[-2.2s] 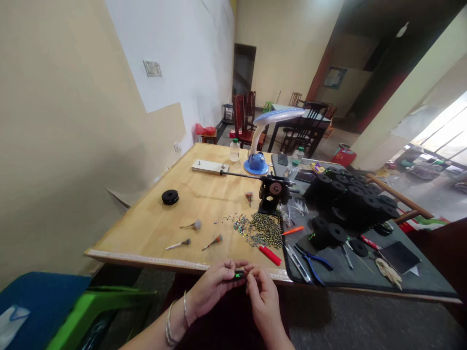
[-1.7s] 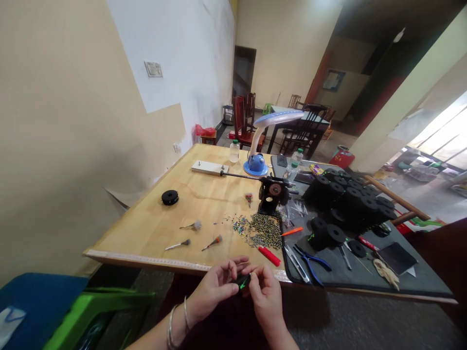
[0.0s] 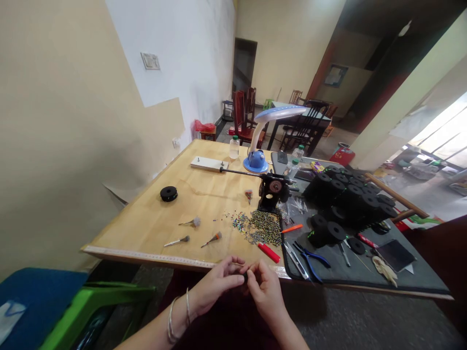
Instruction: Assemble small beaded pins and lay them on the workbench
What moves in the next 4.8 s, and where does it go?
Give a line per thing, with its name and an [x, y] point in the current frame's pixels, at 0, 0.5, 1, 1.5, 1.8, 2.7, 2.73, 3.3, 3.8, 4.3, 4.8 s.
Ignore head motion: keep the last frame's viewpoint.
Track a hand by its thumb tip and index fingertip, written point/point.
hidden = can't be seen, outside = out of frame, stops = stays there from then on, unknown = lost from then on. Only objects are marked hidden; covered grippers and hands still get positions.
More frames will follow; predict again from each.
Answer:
black foam spool with green beads: [243, 279] [244, 279] [243, 280] [246, 280] [244, 280] [247, 285] [247, 285] [246, 286] [244, 284] [234, 271] [212, 265]
left hand: [244, 282]/[245, 266] [237, 286]/[243, 267] [243, 283]/[245, 275] [244, 283]/[245, 272] [246, 283]/[248, 277] [242, 288]/[246, 271] [241, 288]/[246, 272] [245, 290]/[248, 280] [241, 287]/[244, 277] [229, 275]/[228, 267] [209, 269]/[207, 262]
right hand: [246, 269]/[246, 277] [249, 270]/[250, 279] [247, 271]/[246, 278] [249, 272]/[248, 279] [249, 277]/[247, 283] [249, 274]/[250, 283] [249, 274]/[250, 283] [249, 280]/[245, 285] [250, 272]/[247, 279] [247, 261]/[248, 263] [230, 227]/[226, 228]

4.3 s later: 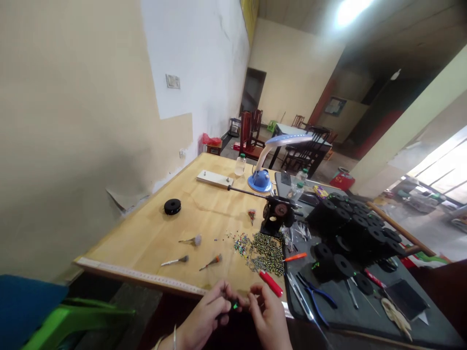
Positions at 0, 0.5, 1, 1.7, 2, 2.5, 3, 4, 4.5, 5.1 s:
black foam spool with green beads: [235, 305] [212, 296] [204, 292] [205, 288] [206, 298] [207, 300] [208, 303] [213, 302] stops
left hand: [230, 309]/[229, 300] [209, 301]/[208, 291] [201, 296]/[200, 286] [204, 295]/[201, 288] [207, 299]/[205, 291] [211, 302]/[207, 295] [215, 301]/[212, 296] [216, 308]/[213, 293] [223, 304]/[214, 296] [222, 302]/[218, 303]
right hand: [249, 293]/[248, 296] [232, 250]/[228, 251] [219, 240]/[217, 240] [223, 281]/[222, 287] [217, 292]/[215, 296] [220, 297]/[218, 300] [222, 297]/[219, 303] [223, 294]/[224, 303] stops

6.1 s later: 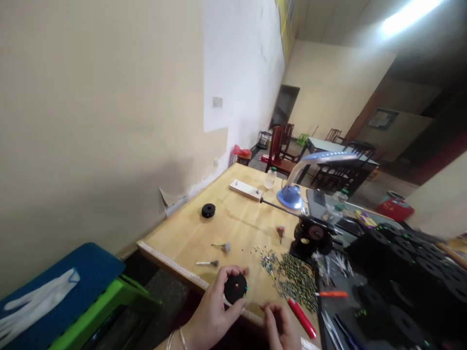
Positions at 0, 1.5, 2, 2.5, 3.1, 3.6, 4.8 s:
black foam spool with green beads: [235, 288] [209, 207] stops
black foam spool with center hole: [404, 321] [404, 321] [414, 336] outside [271, 323] [262, 344] [278, 315]
right hand: [264, 308]/[263, 311] [305, 327]/[300, 320] [406, 336]/[401, 324] outside [278, 340]/[278, 317] [260, 342]/[259, 336] [273, 316]/[272, 308]

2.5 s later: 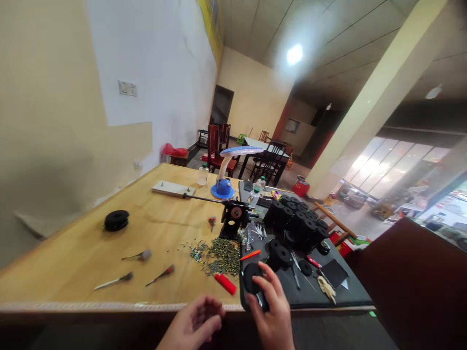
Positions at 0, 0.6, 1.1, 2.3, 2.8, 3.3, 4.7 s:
black foam spool with center hole: [253, 279] [191, 297] [183, 321] [201, 289] stops
orange beaded pin bundle: [166, 272] [166, 272] [166, 272] [166, 272] [166, 272] [166, 272] [159, 323]
left hand: [220, 315]/[222, 310] [187, 301]/[183, 300] [166, 284]/[163, 296] [130, 307]/[121, 330] [167, 322]/[166, 341] [176, 333]/outside [167, 318]/[162, 332]
right hand: [252, 292]/[251, 280] [196, 307]/[201, 291] [181, 320]/[181, 317] [195, 292]/[197, 286] [171, 294]/[169, 306] [187, 282]/[187, 294] [171, 312]/[172, 331]

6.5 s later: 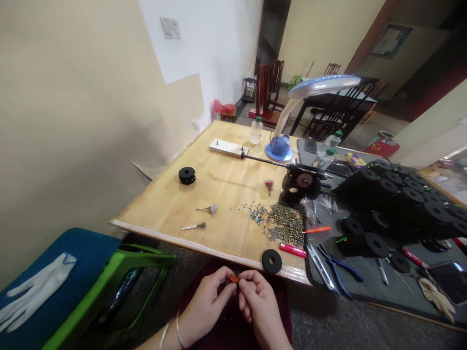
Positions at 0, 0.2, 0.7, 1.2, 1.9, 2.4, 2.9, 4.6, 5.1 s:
orange beaded pin bundle: [233, 278] [233, 278] [233, 278] [226, 282] [226, 266] [209, 253] [224, 265] hidden [215, 196]
left hand: [237, 282]/[237, 289] [237, 282]/[237, 289] [240, 283]/[238, 289] [237, 292]/[237, 292] [235, 266]/[238, 273] [222, 252]/[225, 254] [242, 273]/[238, 282] [223, 194]/[228, 186] [200, 210]/[205, 210]
right hand: [241, 276]/[239, 281] [240, 276]/[238, 282] [249, 271]/[249, 282] [248, 274]/[249, 286] [236, 288]/[242, 297] [247, 282]/[251, 293] [242, 288]/[243, 299] unknown

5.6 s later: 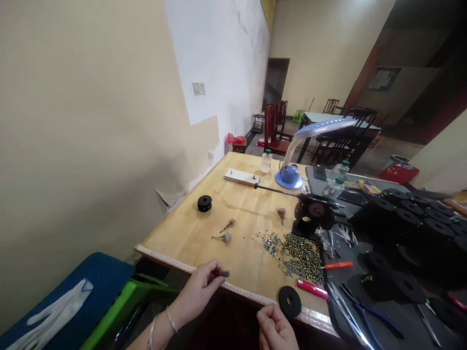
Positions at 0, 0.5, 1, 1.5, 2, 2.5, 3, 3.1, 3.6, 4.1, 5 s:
dark gray beaded pin bundle: [223, 274] [242, 321] [245, 322] [245, 323] [240, 319] [239, 317] [242, 321] [243, 323] [244, 328] [245, 326] [242, 325]
left hand: [225, 275]/[223, 279] [251, 324]/[244, 327] [254, 325]/[244, 332] [254, 327]/[249, 331] [249, 322]/[246, 327] [246, 319]/[243, 324] [244, 319]/[245, 328] [244, 320]/[245, 330] [246, 325]/[248, 334] [249, 327]/[249, 336] [246, 330]/[245, 330]

